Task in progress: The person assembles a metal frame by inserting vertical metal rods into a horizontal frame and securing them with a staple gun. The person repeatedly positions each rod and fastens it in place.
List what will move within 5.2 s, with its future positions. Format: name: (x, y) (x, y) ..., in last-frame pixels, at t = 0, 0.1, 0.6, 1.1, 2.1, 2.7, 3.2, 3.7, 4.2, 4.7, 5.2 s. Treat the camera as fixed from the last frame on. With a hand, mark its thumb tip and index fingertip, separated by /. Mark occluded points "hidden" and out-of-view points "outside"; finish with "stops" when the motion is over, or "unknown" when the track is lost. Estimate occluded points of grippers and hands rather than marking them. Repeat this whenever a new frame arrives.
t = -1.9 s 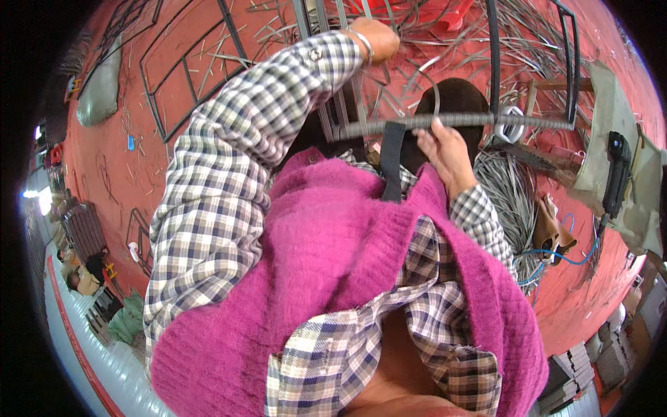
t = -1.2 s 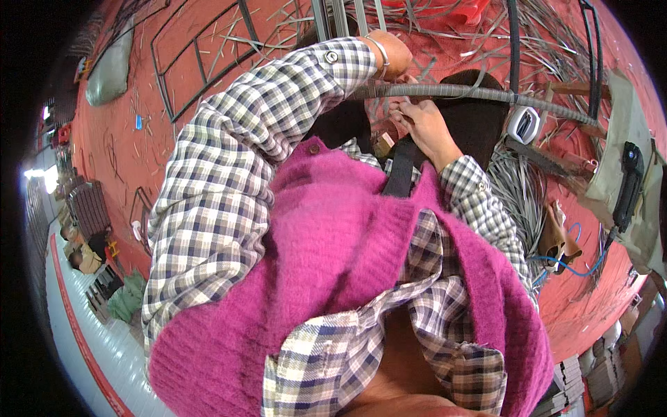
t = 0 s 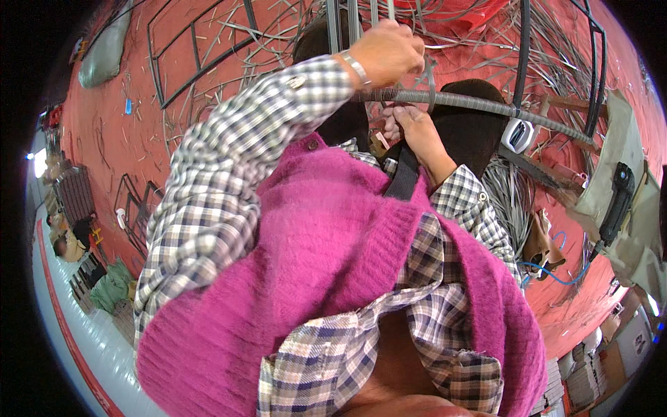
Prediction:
black metal frame with gray strips: (464, 26) (464, 27) (455, 26) outside outside outside outside outside outside outside outside
gray plastic rattan strip: (427, 75) (425, 74) (399, 103) (394, 22) (392, 6) outside outside outside outside outside outside
left hand: (402, 78)/(409, 68) (398, 90)/(403, 70) (386, 104)/(399, 81) (401, 100)/(401, 99) outside outside outside outside outside outside outside
right hand: (396, 106)/(383, 116) (397, 109)/(384, 119) (395, 122)/(391, 133) (429, 83)/(428, 86) (410, 117)/(412, 114) outside outside outside outside outside outside

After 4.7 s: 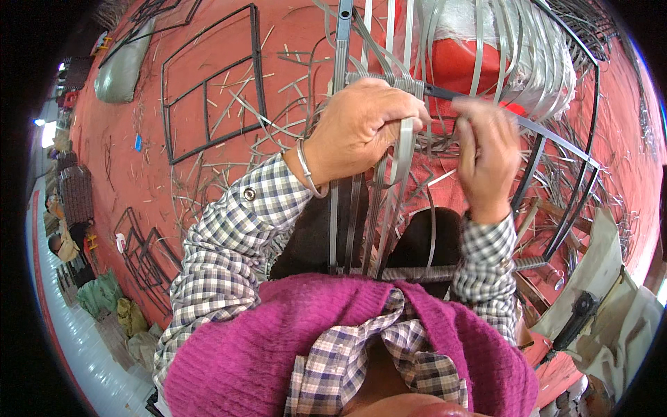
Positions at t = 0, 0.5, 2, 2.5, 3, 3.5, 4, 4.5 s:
black metal frame with gray strips: (469, 108) (493, 115) (501, 120) (501, 120) (490, 120) (487, 121) (491, 126) (485, 124)
gray plastic rattan strip: (404, 146) (451, 127) (447, 50) (416, 64) (387, 76) (382, 58) (449, 111) (452, 106)
left hand: (416, 127)/(414, 125) (441, 151)/(417, 159) (401, 28)/(383, 41) (413, 37)/(391, 40) (388, 27)/(371, 39) (393, 69)/(377, 70) (407, 71)/(409, 62) (417, 67)/(408, 65)
right hand: (451, 115)/(450, 99) (421, 73)/(432, 80) (417, 62)/(416, 71) (435, 53)/(424, 62) (401, 99)/(405, 91) (399, 95)/(402, 85) (410, 73)/(413, 57) (414, 73)/(414, 43)

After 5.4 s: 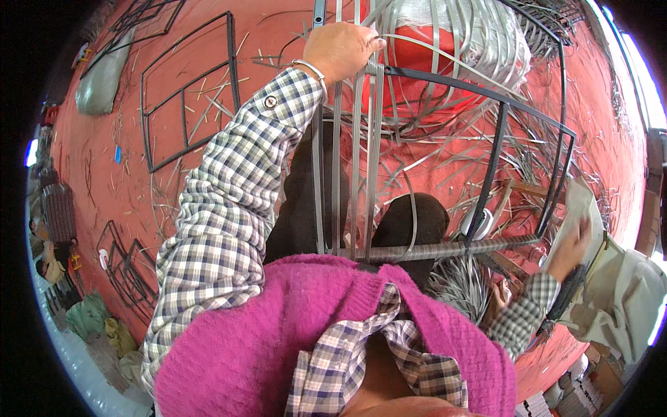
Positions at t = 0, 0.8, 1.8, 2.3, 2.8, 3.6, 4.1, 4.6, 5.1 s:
black metal frame with gray strips: (448, 92) (448, 91) (441, 88) (433, 104) (443, 102) (438, 83) (442, 101) (425, 202) (409, 256)
black pneumatic staple gun: (568, 290) (572, 287) (444, 138) (425, 143) (461, 167) (565, 269) (560, 302) stops
gray plastic rattan strip: (417, 44) (391, 49) (386, 70) (385, 75) (387, 65) (305, 232) stops
left hand: (384, 43)/(368, 43) (378, 45)/(363, 48) (407, 61)/(394, 65) (400, 67)/(394, 70) (398, 59)/(389, 59) (391, 86)/(385, 63) (411, 97)/(368, 92) unknown
right hand: (577, 226)/(585, 216) (564, 292)/(567, 291) (457, 156)/(455, 155) (441, 153)/(447, 145) (467, 180)/(472, 183) (554, 283)/(568, 282) (469, 127)/(485, 99) (435, 197)/(458, 192) unknown

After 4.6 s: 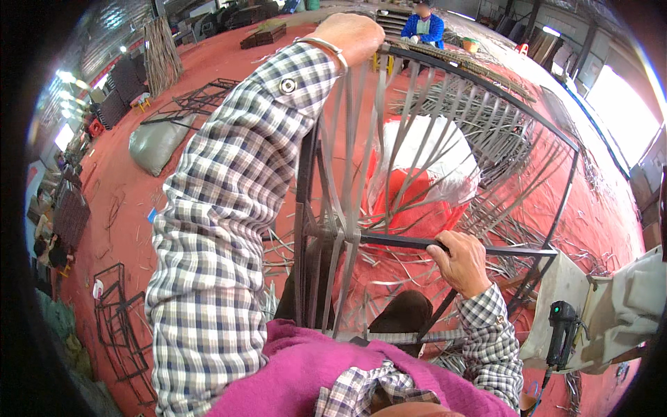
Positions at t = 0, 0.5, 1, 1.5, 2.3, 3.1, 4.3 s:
black metal frame with gray strips: (422, 240) (419, 265) (416, 270) (413, 277) (399, 265) (403, 264) (419, 257)
gray plastic rattan strip: (377, 115) (384, 92) (409, 71) (443, 33) (385, 69) (389, 71) (475, 123)
left hand: (363, 41)/(363, 40) (373, 33)/(380, 27) (383, 46)/(386, 36) (393, 42)/(393, 28) (384, 45)/(378, 35) (374, 47)/(382, 35) (380, 51)/(382, 35)
right hand: (428, 249)/(441, 247) (375, 107)/(378, 117) (441, 50)/(408, 71) (504, 45)/(490, 45) (386, 84)/(389, 67) (388, 70)/(388, 81) (532, 240)/(522, 240)

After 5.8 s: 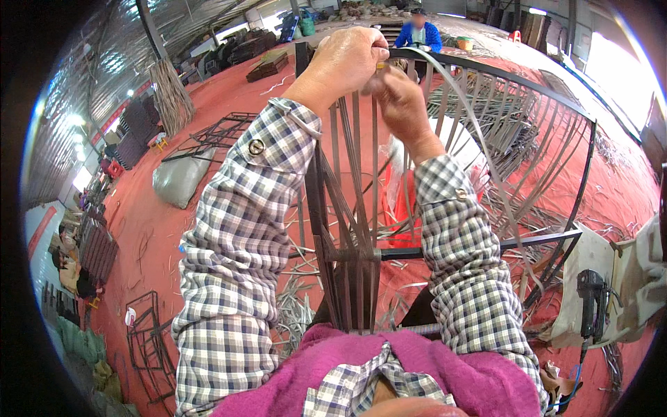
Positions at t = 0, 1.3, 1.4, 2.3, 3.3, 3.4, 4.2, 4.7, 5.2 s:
black metal frame with gray strips: (417, 252) (430, 245) (434, 246) (448, 236) (429, 227) (433, 227) (432, 259) (430, 258) (427, 262)
gray plastic rattan strip: (448, 83) (405, 67) (428, 90) (370, 124) (398, 262) (399, 277) (391, 313) (386, 298) (372, 313)
left hand: (382, 50)/(379, 46) (384, 58)/(382, 46) (378, 59)/(378, 48) (381, 71)/(372, 58) (381, 140)/(379, 127) (405, 213)/(414, 208) (383, 275)/(385, 274) (379, 285)/(380, 281) (375, 295)/(375, 294)
right hand: (367, 76)/(365, 83) (410, 42)/(408, 32) (455, 137)/(449, 129) (356, 169)/(352, 152) (399, 299)/(393, 305) (400, 313)/(393, 320) (417, 333)/(411, 336) (472, 308)/(472, 284) (372, 329)/(365, 331)

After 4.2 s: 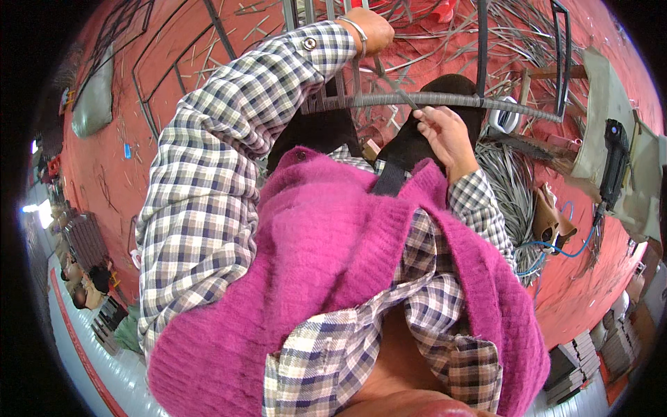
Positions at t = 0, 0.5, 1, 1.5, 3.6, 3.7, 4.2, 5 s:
black metal frame with gray strips: (432, 21) (430, 19) (427, 24) (442, 29) outside outside outside outside
gray plastic rattan strip: (394, 85) (381, 69) (369, 89) (387, 54) outside outside outside outside
left hand: (372, 42)/(373, 41) (369, 54)/(369, 50) (368, 67)/(367, 65) (379, 103)/(388, 82) outside outside outside outside
right hand: (432, 106)/(425, 111) (513, 78)/(513, 49) (374, 109)/(365, 113) (392, 112)/(386, 125) outside outside outside outside

